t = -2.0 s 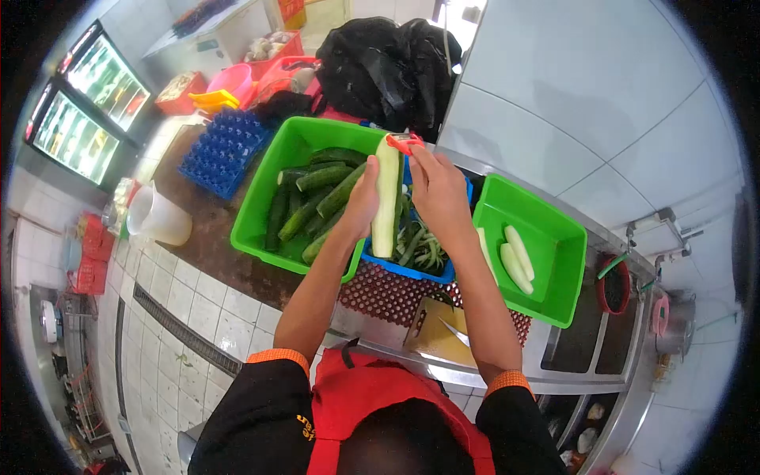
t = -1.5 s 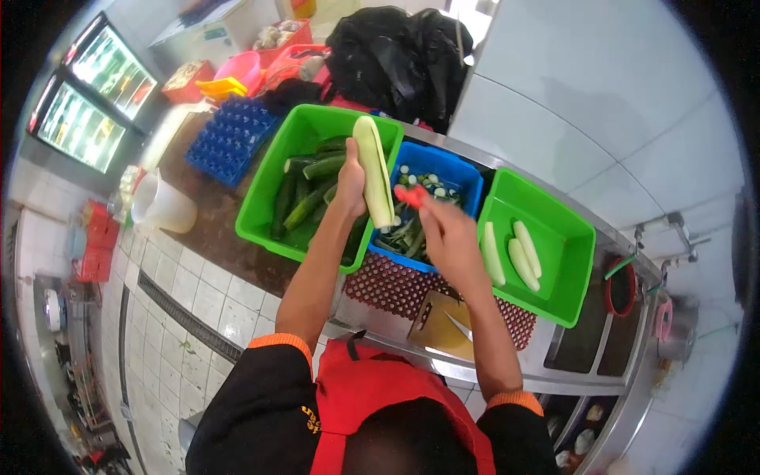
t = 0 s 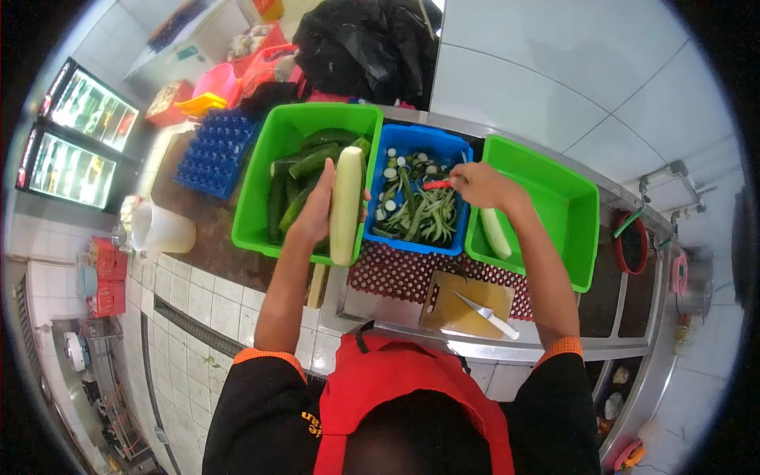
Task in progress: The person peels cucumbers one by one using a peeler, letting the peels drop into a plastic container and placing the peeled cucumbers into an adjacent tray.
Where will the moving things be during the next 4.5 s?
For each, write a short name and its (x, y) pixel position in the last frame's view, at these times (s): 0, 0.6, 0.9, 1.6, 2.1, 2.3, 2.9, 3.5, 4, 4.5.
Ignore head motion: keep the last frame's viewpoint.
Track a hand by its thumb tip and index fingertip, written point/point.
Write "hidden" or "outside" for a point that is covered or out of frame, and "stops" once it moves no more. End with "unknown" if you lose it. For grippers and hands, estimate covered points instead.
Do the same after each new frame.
red vegetable peeler: (438, 184) (430, 226) (403, 177) (396, 150) (401, 180) (398, 121) (413, 194) (401, 140) (393, 192) (409, 139)
pale peeled cucumber: (347, 205) (367, 208) (372, 213) (369, 198) (355, 162) (380, 175) (349, 151) (380, 193) (366, 173) (376, 176)
left hand: (333, 162)/(365, 183) (344, 168)/(378, 175) (350, 166)/(389, 184) (358, 153)/(385, 168) (325, 129)/(361, 137) (362, 130)/(393, 139) (299, 135)/(336, 122) (365, 149)/(393, 162) (345, 136)/(372, 143) (359, 131)/(388, 143)
right hand: (452, 176)/(448, 171) (436, 246)/(435, 232) (423, 190)/(422, 179) (413, 166)/(409, 158) (416, 194)/(413, 186) (414, 135)/(412, 126) (429, 204)/(424, 196) (420, 151)/(418, 143) (408, 202)/(406, 191) (426, 150)/(426, 141)

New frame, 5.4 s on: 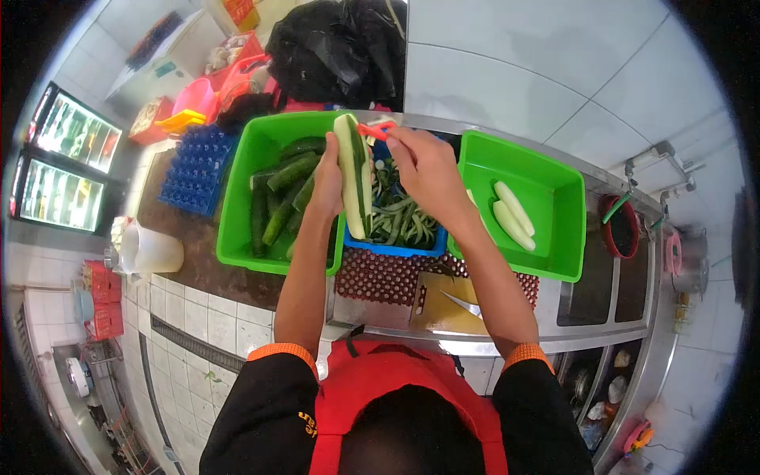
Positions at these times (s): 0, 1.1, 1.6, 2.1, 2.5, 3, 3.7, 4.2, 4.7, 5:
red vegetable peeler: (378, 131) (370, 151) (375, 237) (377, 138) (381, 238) (428, 222) (424, 185) (378, 154) (373, 225) (384, 153)
pale peeled cucumber: (354, 176) (343, 168) (324, 153) (359, 173) (326, 157) (336, 193) (351, 214) (363, 210) (335, 176) (348, 173)
left hand: (327, 134)/(364, 144) (311, 136)/(341, 131) (287, 134)/(315, 126) (337, 134)/(364, 133) (295, 133)/(319, 128) (304, 153)/(341, 156) (331, 167)/(364, 177) (345, 162)/(367, 167) (296, 144)/(322, 140) (317, 137)/(349, 135)
right hand: (394, 142)/(392, 132) (388, 159)/(388, 155) (389, 240)/(388, 235) (390, 152)/(389, 143) (394, 245)/(392, 236) (440, 212)/(435, 223) (432, 193)/(422, 196) (396, 167)/(395, 154) (392, 233)/(389, 222) (403, 166)/(399, 157)

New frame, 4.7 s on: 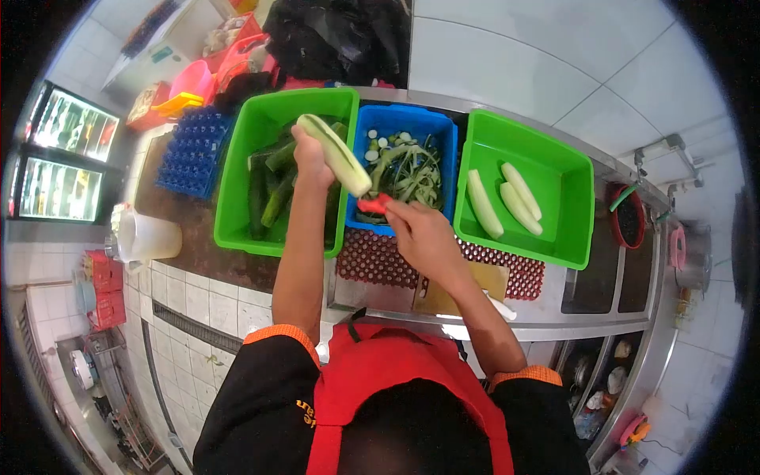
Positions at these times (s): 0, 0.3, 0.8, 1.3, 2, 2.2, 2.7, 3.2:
red vegetable peeler: (375, 205) (388, 130) (375, 198) (418, 176) (521, 187) (493, 174) (426, 169) (408, 152)
pale peeled cucumber: (335, 154) (349, 150) (333, 146) (328, 158) (488, 195) stops
thick dark green cucumber: (328, 195) (328, 195) (328, 195) (327, 195) (326, 195) (326, 188) (344, 173) (357, 183)
left hand: (294, 122)/(322, 117) (316, 113)/(350, 112) (296, 116)/(323, 112) (294, 119)/(329, 116) (337, 207)/(312, 189) (330, 191)/(314, 183) (320, 144)/(356, 154) (327, 156)/(371, 149)
right hand: (396, 215)/(392, 202) (408, 144)/(404, 135) (393, 208)/(390, 199) (430, 175)/(417, 176) (506, 203)/(523, 182) (487, 183)/(497, 170) (440, 185)/(440, 172) (421, 174)/(421, 160)

